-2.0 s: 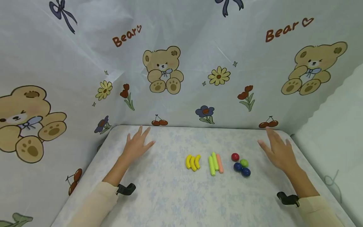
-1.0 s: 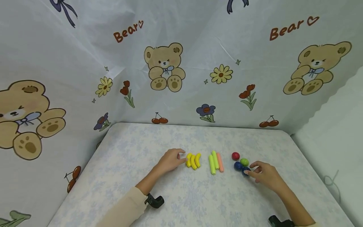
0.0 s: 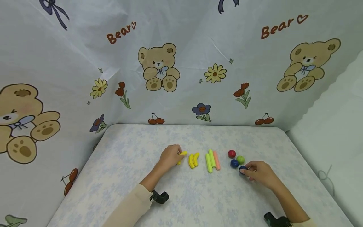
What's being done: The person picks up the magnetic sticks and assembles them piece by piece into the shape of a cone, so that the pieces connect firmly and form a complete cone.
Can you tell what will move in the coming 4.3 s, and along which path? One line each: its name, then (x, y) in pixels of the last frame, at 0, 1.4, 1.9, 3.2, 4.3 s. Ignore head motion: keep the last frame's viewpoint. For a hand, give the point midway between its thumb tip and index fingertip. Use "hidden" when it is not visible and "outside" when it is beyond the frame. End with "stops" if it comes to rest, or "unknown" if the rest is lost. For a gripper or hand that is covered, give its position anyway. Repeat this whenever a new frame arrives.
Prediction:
yellow curved magnetic stick: (181, 157) (178, 182) (180, 184) (177, 193) (176, 196)
blue magnetic ball: (243, 170) (193, 177) (193, 176) (187, 181) (184, 181)
left hand: (185, 157) (185, 180) stops
right hand: (245, 171) (195, 178) (194, 177) (192, 181) (199, 163)

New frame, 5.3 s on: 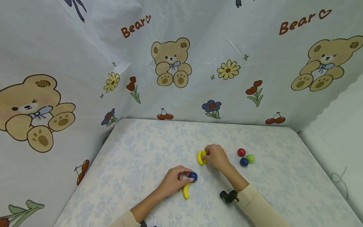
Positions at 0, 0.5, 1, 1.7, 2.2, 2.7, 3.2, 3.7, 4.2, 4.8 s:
yellow curved magnetic stick: (186, 191) (186, 191) (185, 191) (185, 188) (185, 188) (185, 188) (186, 190) (187, 193) (189, 197) (188, 199)
yellow curved magnetic stick: (204, 156) (204, 154) (206, 157) (206, 166) (204, 171) (203, 173) (202, 175) (201, 175) (198, 174) (192, 174)
blue magnetic ball: (193, 177) (193, 176) (193, 176) (191, 174) (191, 174) (191, 174) (191, 175) (190, 178) (188, 181) (183, 184)
right hand: (206, 155) (204, 154) (207, 156) (208, 168) (205, 174) (204, 176) (209, 180) (209, 179) (206, 177) (204, 173)

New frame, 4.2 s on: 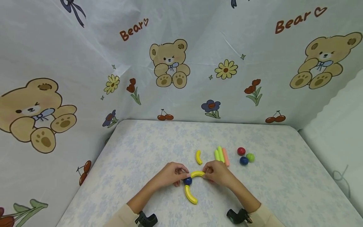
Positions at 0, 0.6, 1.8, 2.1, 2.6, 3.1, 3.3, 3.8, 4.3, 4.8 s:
yellow curved magnetic stick: (197, 173) (191, 173) stops
green magnetic ball: (250, 158) (250, 158) (250, 158) (250, 158) (250, 157) (250, 156) (249, 154) (238, 152) (221, 159) (211, 166)
right hand: (205, 176) (203, 172) (250, 147) (256, 151) (252, 157) (252, 156) (251, 154) (240, 152) (224, 159) (213, 167)

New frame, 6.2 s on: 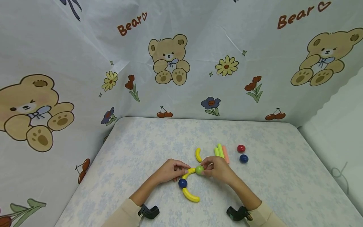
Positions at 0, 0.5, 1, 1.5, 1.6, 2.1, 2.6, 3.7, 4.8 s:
yellow curved magnetic stick: (188, 173) (185, 176) (182, 176) stops
yellow curved magnetic stick: (198, 155) (198, 155) (198, 155) (196, 154) (196, 154) (195, 158) (200, 161) (202, 166) (200, 166)
green magnetic ball: (200, 170) (196, 171) (192, 169) (188, 167) stops
right hand: (204, 171) (204, 169) (202, 158) (199, 158) (199, 159) (198, 161) (200, 163) (202, 166) (202, 168)

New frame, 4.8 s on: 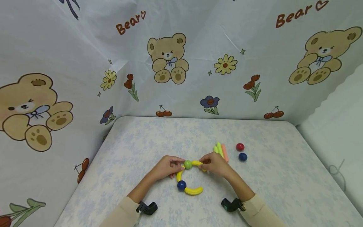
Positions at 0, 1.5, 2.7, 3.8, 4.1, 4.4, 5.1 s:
yellow curved magnetic stick: (193, 192) (193, 192) (202, 190) (205, 176) stops
yellow curved magnetic stick: (179, 174) (180, 173) (179, 188) (187, 190) stops
yellow curved magnetic stick: (200, 165) (200, 164) (188, 166) (184, 167) stops
blue magnetic ball: (181, 185) (181, 185) (191, 195) (200, 189) stops
green magnetic ball: (188, 165) (188, 165) (179, 174) (179, 179) stops
left hand: (188, 166) (195, 157) (190, 166) (187, 168) (187, 167) stops
right hand: (201, 166) (204, 187) (201, 193) (203, 181) (203, 180) (215, 169) (249, 152)

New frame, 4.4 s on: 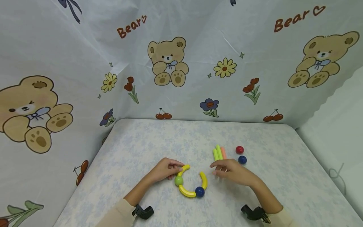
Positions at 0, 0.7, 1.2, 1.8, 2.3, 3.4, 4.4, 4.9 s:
blue magnetic ball: (242, 160) (242, 160) (242, 160) (242, 160) (239, 160) (213, 163) (194, 167) (193, 166)
right hand: (215, 171) (248, 155) (247, 159) (245, 161) (242, 162) (215, 164) (196, 167) (197, 165)

